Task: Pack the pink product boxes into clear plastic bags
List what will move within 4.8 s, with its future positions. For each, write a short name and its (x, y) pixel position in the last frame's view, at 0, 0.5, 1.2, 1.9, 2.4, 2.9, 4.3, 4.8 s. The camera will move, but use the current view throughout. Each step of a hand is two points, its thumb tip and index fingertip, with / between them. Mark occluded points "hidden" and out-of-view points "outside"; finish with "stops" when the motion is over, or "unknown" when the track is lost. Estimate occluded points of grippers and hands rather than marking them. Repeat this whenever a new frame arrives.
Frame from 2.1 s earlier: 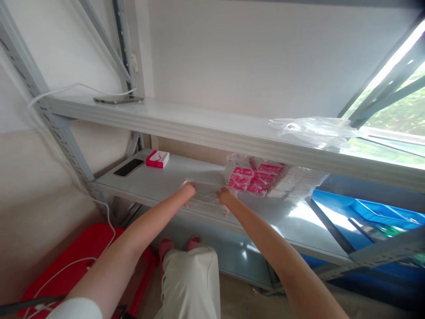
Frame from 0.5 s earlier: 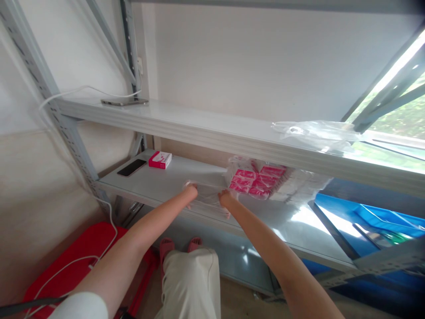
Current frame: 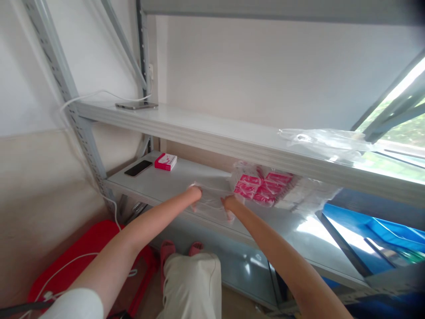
pink and white product box: (166, 161) (166, 161) (166, 161) (168, 162) (170, 166) (220, 198) (210, 181) (206, 176)

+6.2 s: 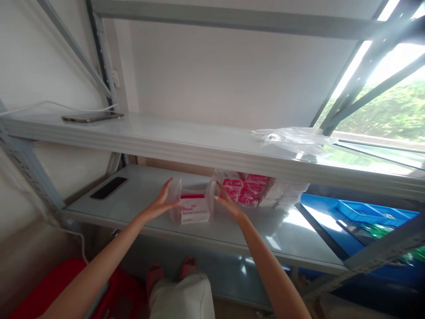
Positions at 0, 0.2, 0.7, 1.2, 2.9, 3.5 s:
clear plastic bag: (193, 202) (194, 201) (191, 210) (191, 212) stops
left hand: (178, 198)/(173, 178) (187, 192)/(187, 184) (197, 197)/(201, 198) (193, 203)/(198, 198) unknown
right hand: (213, 196)/(215, 182) (200, 192)/(198, 188) (201, 190)/(194, 194) (193, 203)/(192, 194) (197, 200)/(192, 200) (203, 232)/(197, 232)

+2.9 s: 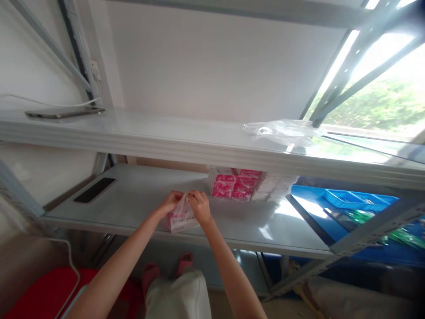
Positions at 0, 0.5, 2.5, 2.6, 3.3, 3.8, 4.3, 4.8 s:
pink and white product box: (181, 217) (181, 217) (177, 232) (179, 232) (224, 178) (228, 176) stops
clear plastic bag: (181, 213) (182, 213) (177, 225) (178, 226) (219, 175) (225, 176) stops
right hand: (189, 197)/(184, 198) (196, 229)/(190, 230) (193, 234)/(188, 238) (193, 237)/(188, 240) (238, 176)/(228, 181) (236, 183)/(238, 174) (232, 183)/(237, 173) (210, 212)/(208, 204)

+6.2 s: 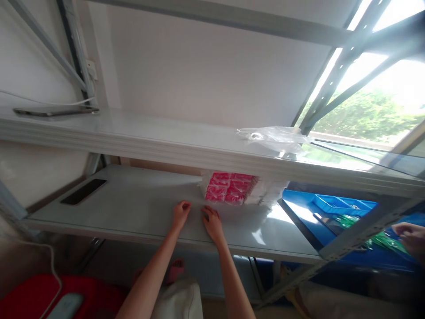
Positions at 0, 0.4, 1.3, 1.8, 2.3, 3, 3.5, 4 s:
pink and white product box: (220, 178) (220, 178) (220, 178) (220, 178) (220, 178) (220, 178) (219, 178) (188, 194)
clear plastic bag: (218, 178) (218, 178) (218, 178) (218, 178) (218, 178) (218, 178) (217, 178) (188, 191)
left hand: (189, 207)/(192, 206) (190, 207)/(192, 206) (192, 209)/(194, 207) (193, 210)/(194, 207) (196, 210)/(195, 210) (198, 210)/(197, 209) (195, 206)/(193, 205) (183, 187)/(185, 182)
right hand: (206, 216)/(201, 210) (206, 216)/(201, 209) (211, 216)/(205, 209) (210, 216)/(205, 210) (213, 215)/(207, 210) (224, 180)/(219, 175) (215, 169)/(217, 165) (188, 184)/(184, 184)

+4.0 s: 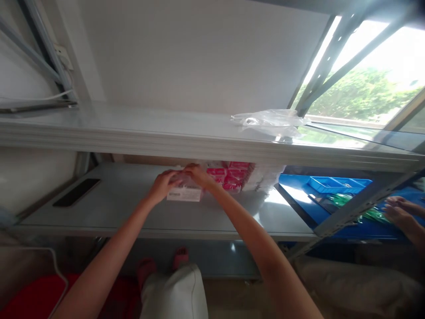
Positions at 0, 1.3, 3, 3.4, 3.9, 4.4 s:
pink and white product box: (185, 187) (183, 201) (181, 202) (184, 198) (170, 202) (127, 196)
clear plastic bag: (184, 184) (182, 206) (186, 207) (185, 206) (182, 212) (182, 212)
left hand: (178, 181)/(180, 176) (160, 222)/(165, 219) (174, 216)/(168, 198) (169, 208)/(170, 197) (162, 201)/(161, 191) (127, 207)/(105, 202)

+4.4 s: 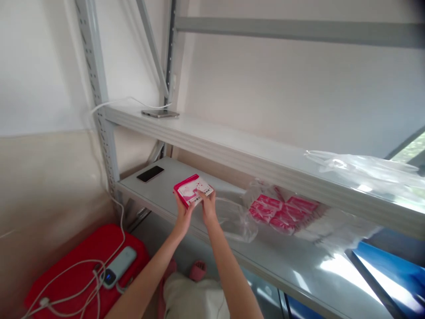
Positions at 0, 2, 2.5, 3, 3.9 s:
pink and white product box: (193, 191) (184, 172) stops
clear plastic bag: (234, 221) (228, 217) (239, 225) (245, 235) (222, 234)
left hand: (192, 199)/(176, 189) (215, 217)/(213, 213) (222, 221)/(219, 218) (227, 222)/(224, 222) (192, 195)/(191, 194)

